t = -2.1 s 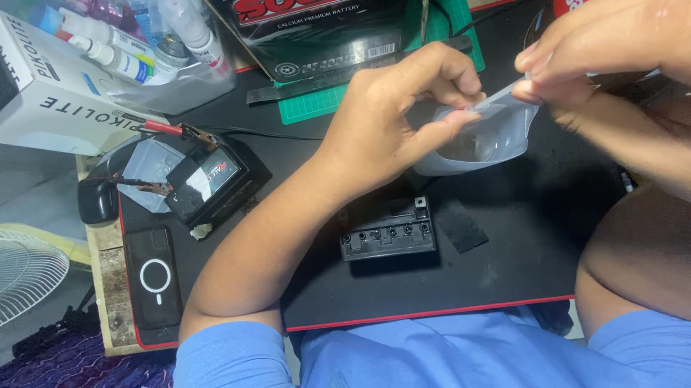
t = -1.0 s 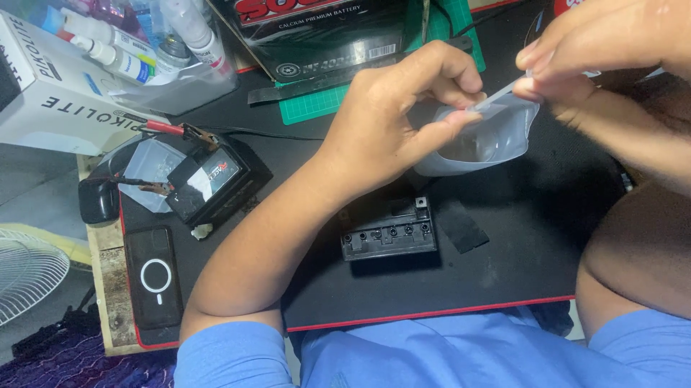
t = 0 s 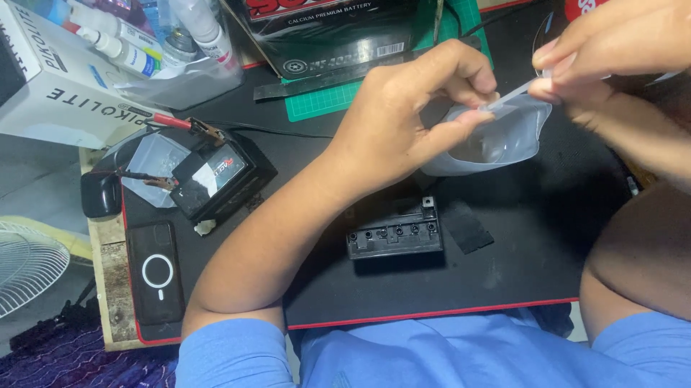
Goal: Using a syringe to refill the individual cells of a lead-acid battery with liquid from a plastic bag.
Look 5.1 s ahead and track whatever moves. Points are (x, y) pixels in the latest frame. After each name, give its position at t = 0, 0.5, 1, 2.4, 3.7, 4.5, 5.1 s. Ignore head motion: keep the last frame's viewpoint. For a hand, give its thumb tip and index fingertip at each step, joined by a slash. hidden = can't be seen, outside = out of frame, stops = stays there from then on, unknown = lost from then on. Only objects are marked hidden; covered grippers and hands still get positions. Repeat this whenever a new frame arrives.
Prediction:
thin clear plastic syringe: (500, 102) (503, 104) (494, 83) (603, 124) (422, 227) (405, 240) (400, 243)
left hand: (488, 116)/(482, 93) (497, 117)/(486, 97) (482, 96)/(478, 67) (315, 191)/(351, 163) (370, 262)/(368, 199) stops
right hand: (537, 106)/(544, 92) (538, 88)/(543, 49) (497, 107)/(501, 5) (624, 127)/(588, 105) (429, 222)/(503, 236) (418, 235)/(474, 249) (411, 244)/(454, 255)

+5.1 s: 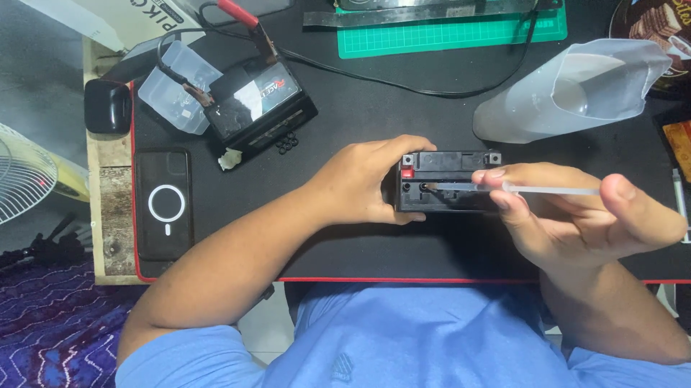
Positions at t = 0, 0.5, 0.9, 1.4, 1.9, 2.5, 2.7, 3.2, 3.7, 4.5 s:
thin clear plastic syringe: (504, 188) (497, 190) (490, 190) (481, 191) (476, 190) (503, 195) (592, 171) (679, 48) (660, 52) (636, 63)
left hand: (420, 218)/(430, 152) (420, 218)/(430, 152) (421, 218)/(429, 152) (420, 217)/(430, 152) (421, 218)/(430, 152) (416, 240)/(438, 143) (415, 244)/(436, 120) (603, 152)/(609, 84) (651, 69)/outside (619, 72)/outside
right hand: (500, 195)/(608, 194) (499, 195)/(572, 181) (499, 196)/(559, 189) (500, 195)/(532, 197) (493, 193)/(515, 193) (528, 202)/(562, 191) (648, 185)/outside outside (659, 50)/(659, 31) (650, 48)/(636, 44)

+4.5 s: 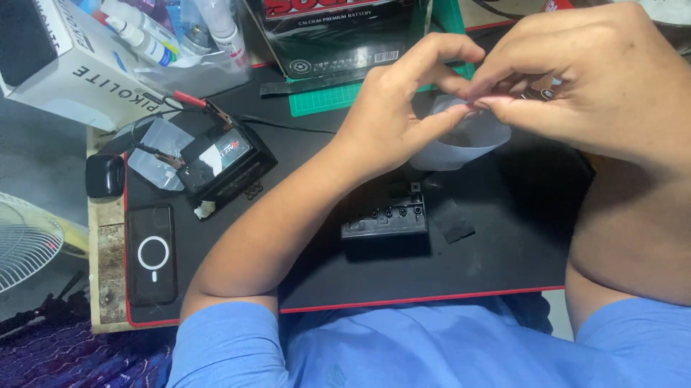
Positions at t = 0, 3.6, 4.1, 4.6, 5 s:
thin clear plastic syringe: (474, 105) (480, 97) (480, 97) (485, 97) (486, 95)
left hand: (469, 112)/(475, 60) (478, 107)/(470, 84) (477, 109)/(469, 85) (478, 109)/(472, 99) (479, 109)/(474, 100)

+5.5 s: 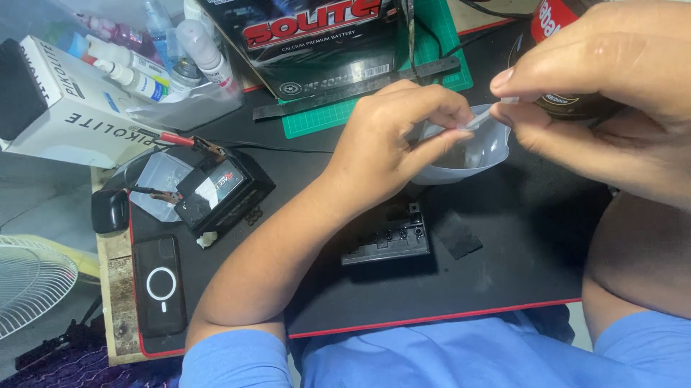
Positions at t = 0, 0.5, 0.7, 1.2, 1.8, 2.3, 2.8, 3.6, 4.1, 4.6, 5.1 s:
right hand: (494, 110)/(496, 79) (493, 111)/(495, 81) (491, 112)/(493, 82) (491, 117)/(490, 87) (487, 118)/(488, 90) (488, 121)/(488, 90) (491, 119)/(492, 90) (489, 122)/(489, 94) (488, 121)/(490, 93) (486, 122)/(486, 96) (479, 113)/(483, 88)

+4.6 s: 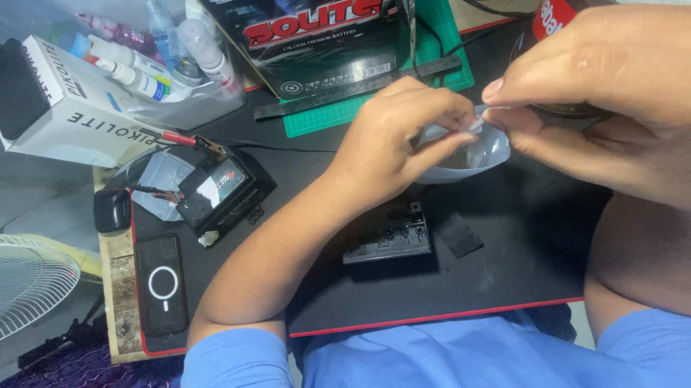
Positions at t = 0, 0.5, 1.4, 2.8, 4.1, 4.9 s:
thin clear plastic syringe: (477, 124) (477, 123) (459, 102) (541, 171) (411, 227) (397, 233)
left hand: (473, 137)/(467, 126) (471, 137)/(468, 124) (459, 113)/(456, 105) (329, 230)/(339, 191) (366, 275)/(356, 217) (367, 274)/(354, 217)
right hand: (487, 121)/(488, 95) (480, 112)/(484, 86) (467, 115)/(463, 38) (558, 171)/(542, 157) (417, 221)/(475, 218) (406, 229)/(446, 220)

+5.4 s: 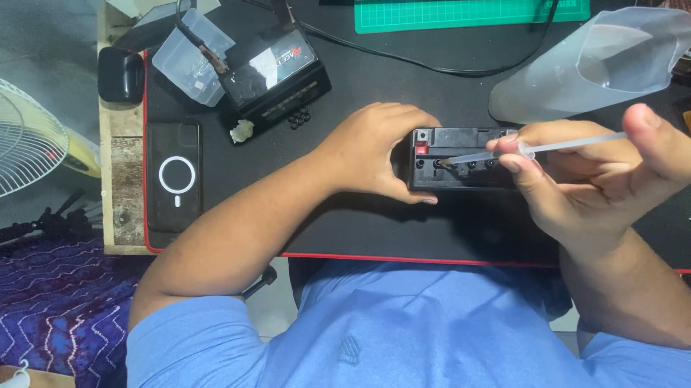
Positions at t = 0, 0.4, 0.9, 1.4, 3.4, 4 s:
thin clear plastic syringe: (524, 150) (521, 151) (512, 152) (500, 155) outside outside
left hand: (433, 203)/(436, 137) (434, 203)/(435, 137) (433, 202)/(435, 137) (433, 203)/(436, 136) outside outside
right hand: (511, 153)/(634, 123) (511, 155)/(610, 133) (515, 159)/(583, 126) (510, 157)/(555, 135) outside outside

